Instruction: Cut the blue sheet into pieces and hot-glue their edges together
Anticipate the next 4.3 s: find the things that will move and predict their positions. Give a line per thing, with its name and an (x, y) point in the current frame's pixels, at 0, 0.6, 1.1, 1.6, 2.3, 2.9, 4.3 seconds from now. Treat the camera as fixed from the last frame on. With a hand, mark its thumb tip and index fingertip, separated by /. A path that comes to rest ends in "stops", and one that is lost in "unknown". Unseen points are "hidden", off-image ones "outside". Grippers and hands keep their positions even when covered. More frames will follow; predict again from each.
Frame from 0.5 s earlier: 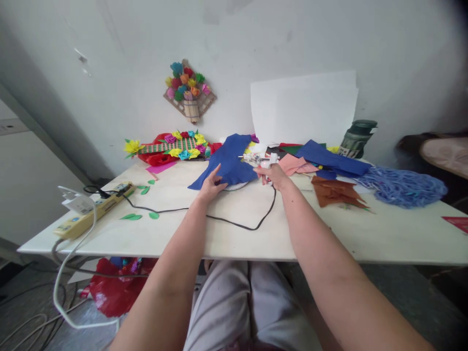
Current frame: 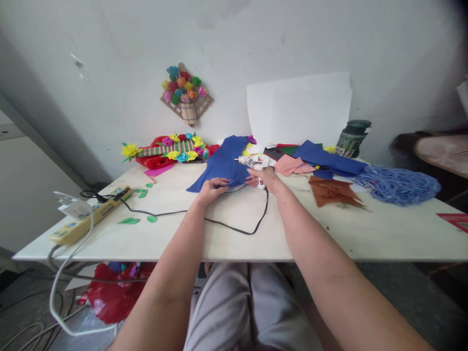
white hot glue gun: (255, 164) (260, 161) (260, 160) (264, 159) stops
left hand: (229, 188)/(230, 187) (230, 187)/(232, 192) (241, 196)/(244, 182) (225, 180)/(223, 167) (229, 182)/(217, 168) (231, 182)/(213, 169) (245, 194)/(244, 185)
right hand: (247, 170)/(248, 170) (251, 165)/(251, 169) (252, 161)/(251, 166) (257, 160)/(254, 166) (251, 166)/(250, 172) (251, 164)/(250, 171) (255, 164)/(253, 170)

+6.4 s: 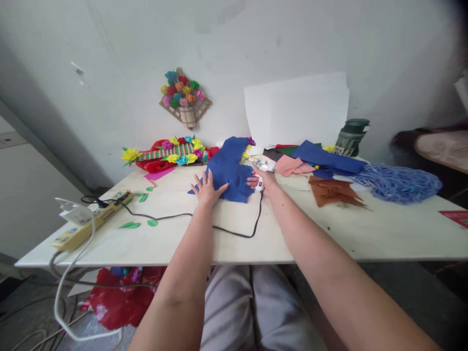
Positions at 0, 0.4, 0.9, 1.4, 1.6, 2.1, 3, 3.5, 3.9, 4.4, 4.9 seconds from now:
white hot glue gun: (262, 165) (262, 164) (263, 164) (263, 164) (264, 164) (264, 163) (272, 165) (264, 164) (262, 165) (263, 166) (267, 165)
left hand: (227, 185)/(210, 171) (232, 187)/(216, 169) (242, 198)/(239, 179) (242, 200)/(241, 188) (242, 199)/(241, 183) (247, 196)/(245, 185) (211, 173)/(198, 165) (210, 178)/(196, 175) (210, 176)/(200, 174) (212, 176)/(209, 178) (219, 173)/(216, 177)
right hand: (253, 167)/(252, 172) (252, 166)/(252, 172) (253, 166)/(253, 172) (254, 166)/(253, 172) (255, 165)/(253, 172) (256, 165)/(255, 171) (263, 164)/(263, 168) (254, 165)/(255, 170) (252, 168)/(255, 171) (253, 169)/(256, 172) (259, 167)/(261, 171)

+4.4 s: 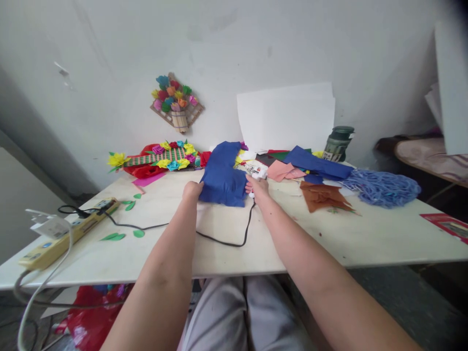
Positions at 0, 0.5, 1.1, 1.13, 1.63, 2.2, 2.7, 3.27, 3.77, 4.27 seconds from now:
large blue fabric sheet: (223, 176) (224, 175) (211, 162) (208, 160) (197, 174) (205, 181) (206, 182) (209, 183) (210, 189) (209, 189)
white hot glue gun: (256, 172) (260, 171) (269, 169) (269, 169) (267, 170) (258, 170) (258, 171) (262, 171) (259, 170) (256, 163)
left hand: (205, 182)/(201, 184) (211, 179)/(208, 183) (199, 173)/(197, 175) (198, 173)/(196, 175) (218, 180)/(211, 182) (232, 184)/(226, 185) (226, 185)/(225, 185) (216, 192)/(217, 194) (223, 189)/(215, 176) (226, 193)/(211, 185)
right hand: (246, 174)/(249, 177) (252, 173)/(253, 177) (259, 170)/(260, 173) (259, 170)/(260, 173) (254, 171)/(258, 173) (244, 176)/(250, 176) (246, 181)/(251, 176) (249, 180)/(254, 176) (251, 181)/(255, 177) (248, 176)/(251, 174)

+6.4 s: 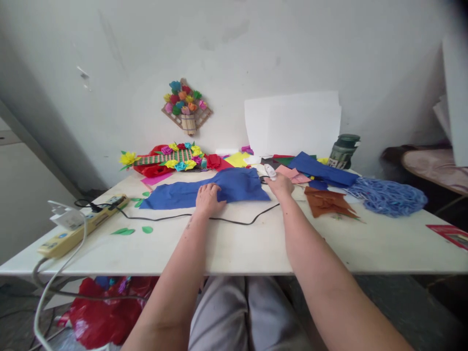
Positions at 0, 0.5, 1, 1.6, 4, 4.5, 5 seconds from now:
white hot glue gun: (271, 173) (276, 172) (250, 167) (234, 170) (260, 166) (255, 168) (249, 169)
black-handled scissors: (263, 179) (263, 179) (263, 179) (264, 178) (280, 173) stops
left hand: (225, 201)/(222, 189) (229, 199)/(224, 185) (249, 185)/(244, 174) (243, 178)/(238, 175) (212, 180)/(209, 173) (205, 179)/(204, 178) (199, 181)/(198, 179)
right hand: (266, 178)/(272, 177) (274, 180)/(279, 177) (243, 173)/(244, 170) (266, 177)/(263, 176) (257, 177)/(258, 178) (254, 179)/(255, 177) (249, 178)/(252, 178)

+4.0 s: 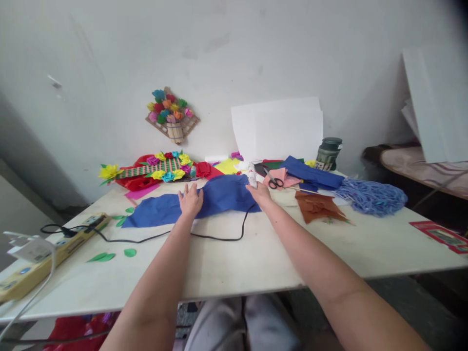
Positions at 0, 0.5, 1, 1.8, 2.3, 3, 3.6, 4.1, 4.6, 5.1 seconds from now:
large blue fabric sheet: (196, 201) (195, 201) (191, 206) stops
white hot glue gun: (250, 174) (245, 176) (239, 177) (253, 191) (257, 196) stops
left hand: (201, 191)/(198, 184) (194, 191)/(193, 189) (188, 193)/(187, 191) (199, 197)/(198, 192) (189, 200)/(190, 193) (181, 197)/(179, 190) (195, 199)/(198, 193) (190, 195)/(193, 190) (196, 201)/(198, 194) (193, 203)/(199, 194)
right hand: (247, 186)/(249, 186) (244, 187)/(245, 185) (239, 187)/(242, 186) (259, 197)/(262, 192) (199, 196)/(196, 191) (193, 206)/(192, 198) (197, 209)/(194, 201) stops

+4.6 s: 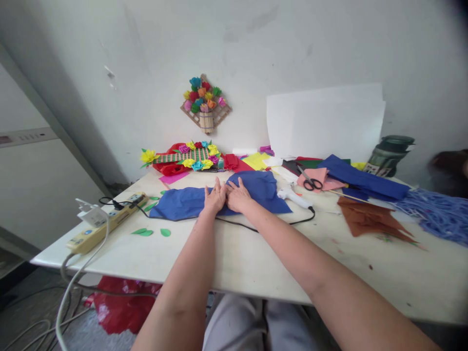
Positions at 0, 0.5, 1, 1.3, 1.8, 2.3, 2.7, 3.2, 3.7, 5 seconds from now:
right hand: (225, 200)/(221, 189) (224, 200)/(223, 189) (225, 202)/(226, 190) (238, 214)/(228, 198) (238, 190)/(235, 190) (240, 191)/(235, 190) (241, 204)/(237, 204) (239, 188)/(234, 186) (234, 206)/(232, 204) (230, 203)/(228, 203)

